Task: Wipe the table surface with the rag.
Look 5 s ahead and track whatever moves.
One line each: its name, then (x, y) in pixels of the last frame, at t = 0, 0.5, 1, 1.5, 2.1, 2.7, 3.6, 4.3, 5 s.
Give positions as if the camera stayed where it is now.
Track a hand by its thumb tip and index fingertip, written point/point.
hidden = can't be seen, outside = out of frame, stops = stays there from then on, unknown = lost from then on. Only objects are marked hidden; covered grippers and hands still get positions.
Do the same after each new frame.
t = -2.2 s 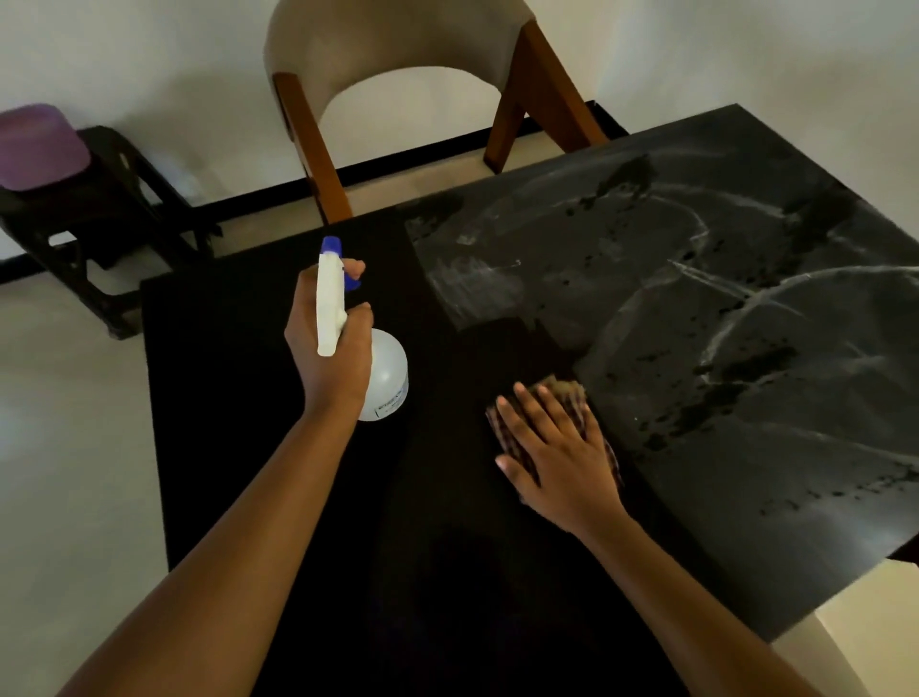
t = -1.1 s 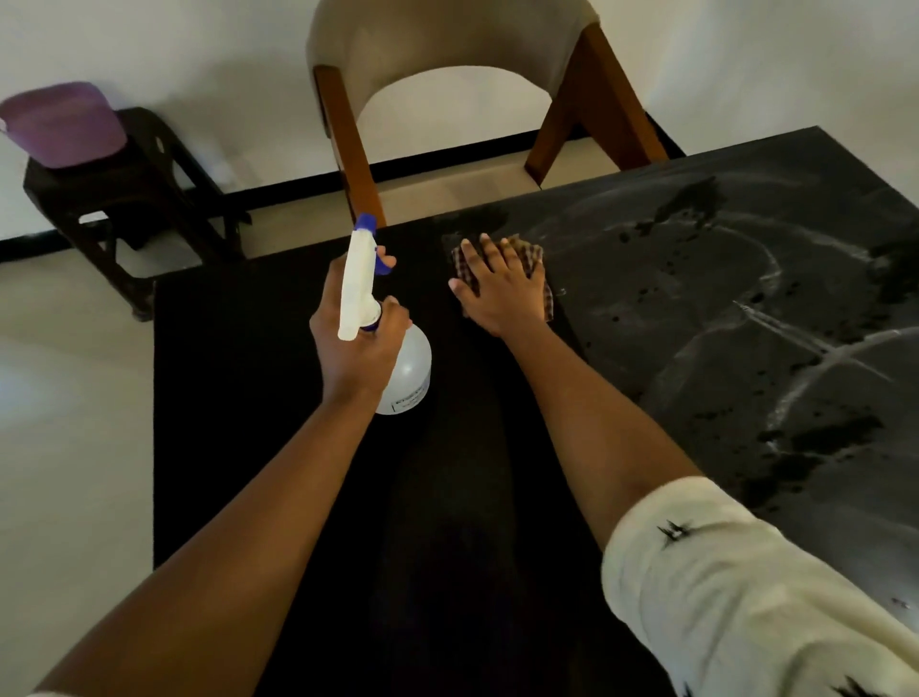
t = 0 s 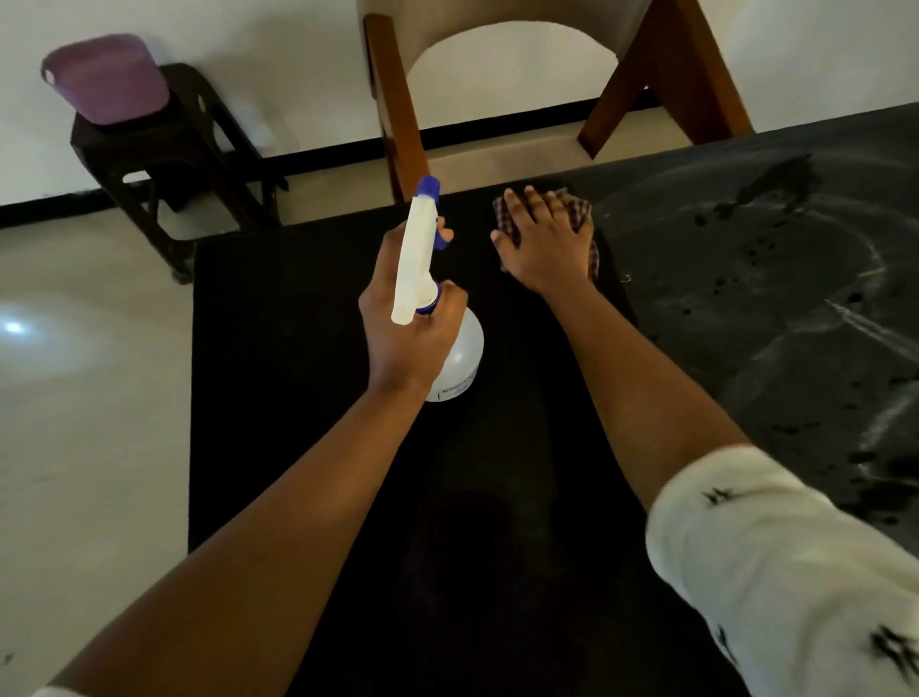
white spray bottle with blue nozzle: (437, 305) (437, 304) (435, 305) (437, 308) outside outside (667, 617) (599, 454) (607, 453)
checkered rag: (546, 230) (561, 230) (548, 184) (604, 353) outside outside (892, 673) (838, 601) (762, 473)
left hand: (451, 273)/(424, 218) (452, 278)/(422, 222) (448, 284)/(418, 233) (457, 278)/(414, 205) outside/(628, 642) outside (723, 594)/(681, 477) (638, 424)/(576, 340) (638, 428)/(592, 351)
right hand: (497, 234)/(514, 189) (514, 237)/(527, 194) (498, 187)/(516, 155) (554, 362)/(562, 307) outside/(704, 690) outside (813, 696)/(807, 601) (760, 618)/(758, 536) (701, 477)/(706, 415)

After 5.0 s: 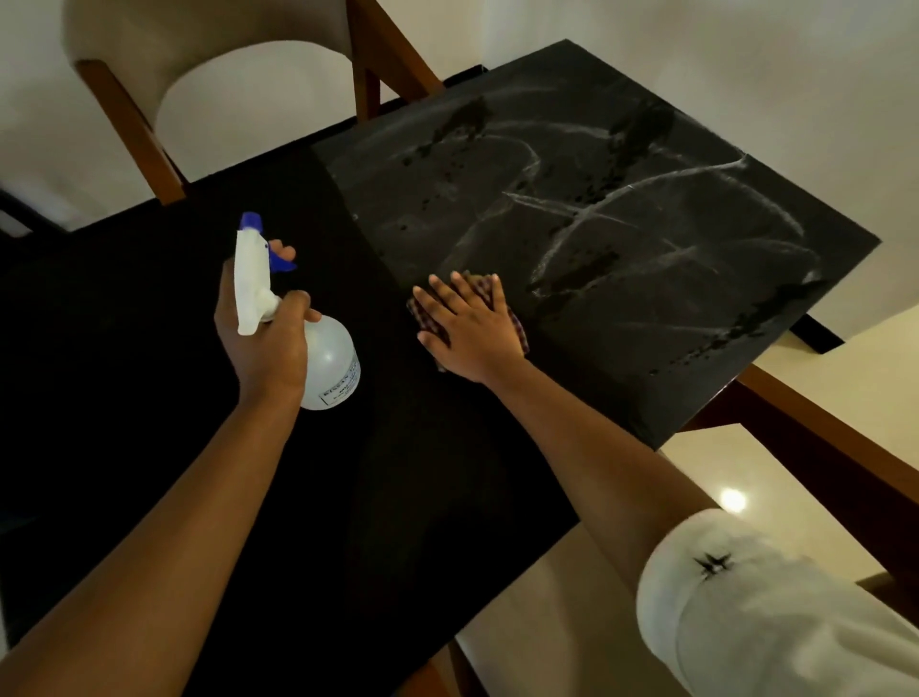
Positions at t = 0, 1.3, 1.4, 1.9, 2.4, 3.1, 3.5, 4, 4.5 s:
white spray bottle with blue nozzle: (294, 319) (278, 263) (273, 259) (246, 216) (248, 213) (218, 195) (217, 166) (216, 160) (216, 159)
checkered rag: (467, 316) (459, 307) (424, 261) (441, 289) (392, 213) (398, 219) (360, 171) (344, 139) (343, 138)
left hand: (301, 291)/(247, 248) (281, 235)/(248, 203) (277, 226)/(242, 196) (241, 179)/(203, 151) (250, 183)/(212, 144) (226, 139)/(222, 110) (213, 137)/(200, 117) stops
right hand: (423, 333)/(421, 291) (427, 339)/(414, 291) (393, 287)/(382, 247) (416, 323)/(404, 274) (360, 235)/(353, 194) (365, 239)/(357, 195) (327, 188)/(323, 153) (306, 146)/(310, 125) (306, 150)/(309, 126)

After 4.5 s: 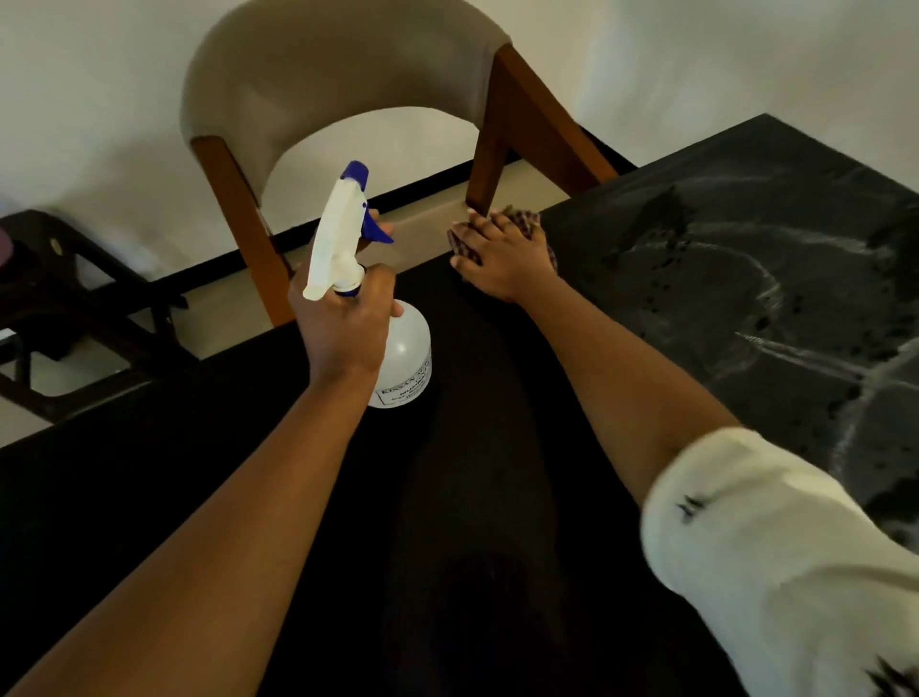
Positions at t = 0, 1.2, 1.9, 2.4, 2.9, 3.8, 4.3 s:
white spray bottle with blue nozzle: (370, 297) outside hidden hidden hidden hidden outside
checkered rag: (501, 241) outside hidden hidden hidden outside outside
right hand: (456, 256)/(457, 222) outside unknown

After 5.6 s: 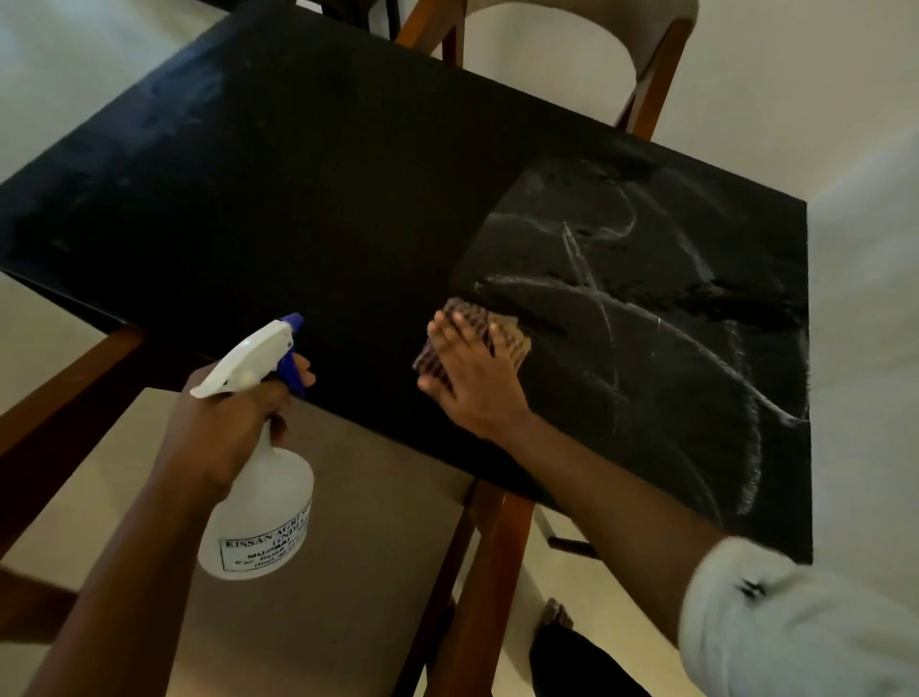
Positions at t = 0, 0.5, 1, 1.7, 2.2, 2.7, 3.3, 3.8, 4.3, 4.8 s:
white spray bottle with blue nozzle: (258, 453) (275, 403) (286, 341) (271, 341) (275, 327) (376, 238) (402, 217) (471, 164) (499, 122) (509, 116)
checkered rag: (471, 345) (491, 285) (485, 282) (494, 248) (475, 295) (497, 277) (527, 220) (569, 157) (580, 124) (573, 150)
left hand: (284, 390)/(302, 361) (298, 345)/(319, 319) (305, 291)/(326, 260) (288, 283)/(307, 253) (309, 264)/(320, 255) (393, 180)/(407, 148) (420, 164)/(432, 141) (486, 124)/(496, 86) (513, 88)/(508, 45) (516, 91)/(520, 37)
right hand: (422, 379)/(434, 325) (449, 307)/(451, 269) (443, 309)/(443, 270) (451, 267)/(456, 233) (434, 326)/(427, 288) (459, 309)/(452, 268) (492, 239)/(489, 209) (532, 164)/(534, 141) (549, 127)/(551, 109) (541, 164)/(538, 142)

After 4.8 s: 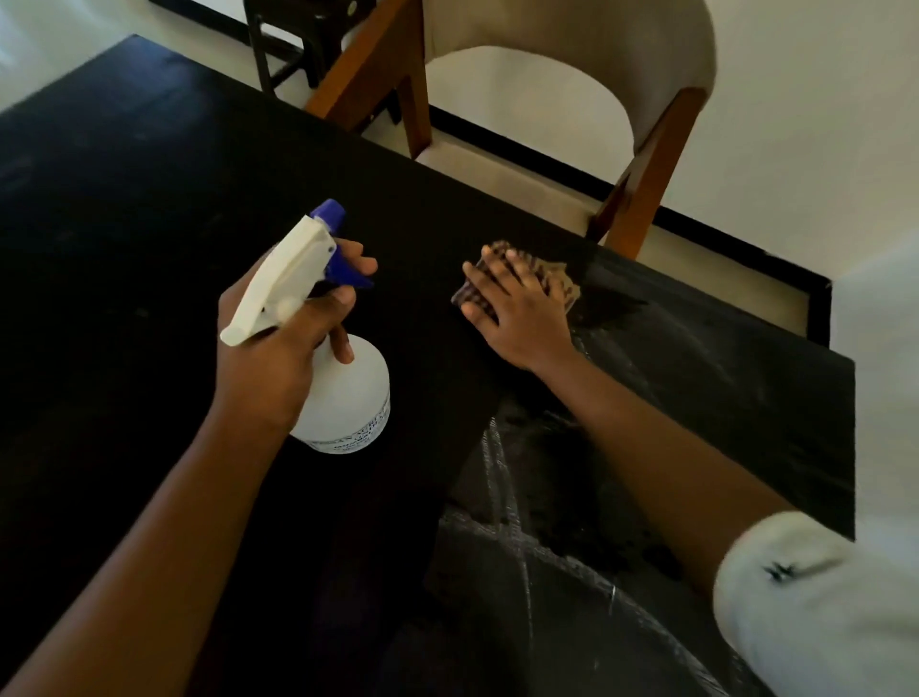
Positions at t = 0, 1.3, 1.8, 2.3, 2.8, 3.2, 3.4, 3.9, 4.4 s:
white spray bottle with blue nozzle: (319, 338) (167, 496) outside outside outside outside outside outside outside
checkered rag: (517, 283) (526, 277) (271, 650) outside outside outside outside outside (463, 656)
left hand: (345, 283)/(330, 207) (180, 430)/(152, 341) unknown
right hand: (468, 303)/(470, 264) (482, 285)/(489, 253) outside/(194, 638) outside outside outside outside outside outside/(394, 611)

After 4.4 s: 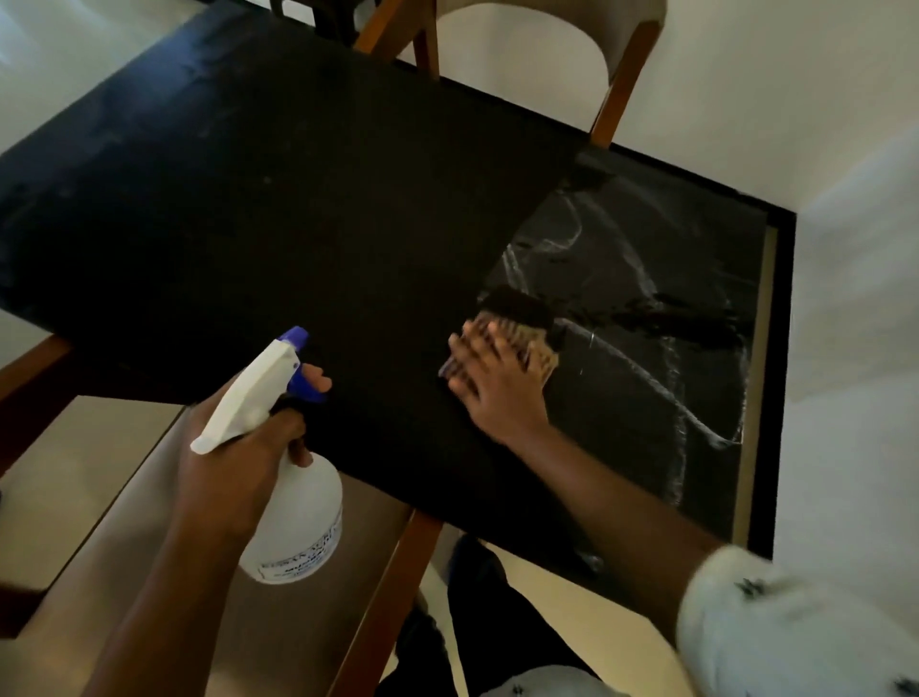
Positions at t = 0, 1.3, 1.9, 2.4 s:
white spray bottle with blue nozzle: (280, 463) (400, 287) (432, 252) (445, 240)
checkered rag: (500, 354) (543, 240) (561, 230) (550, 266)
left hand: (295, 417)/(300, 389) (407, 256)/(400, 202) (432, 216)/(423, 162) (446, 201)/(434, 155)
right hand: (455, 379)/(455, 336) (503, 250)/(506, 222) (524, 240)/(524, 214) (509, 274)/(511, 245)

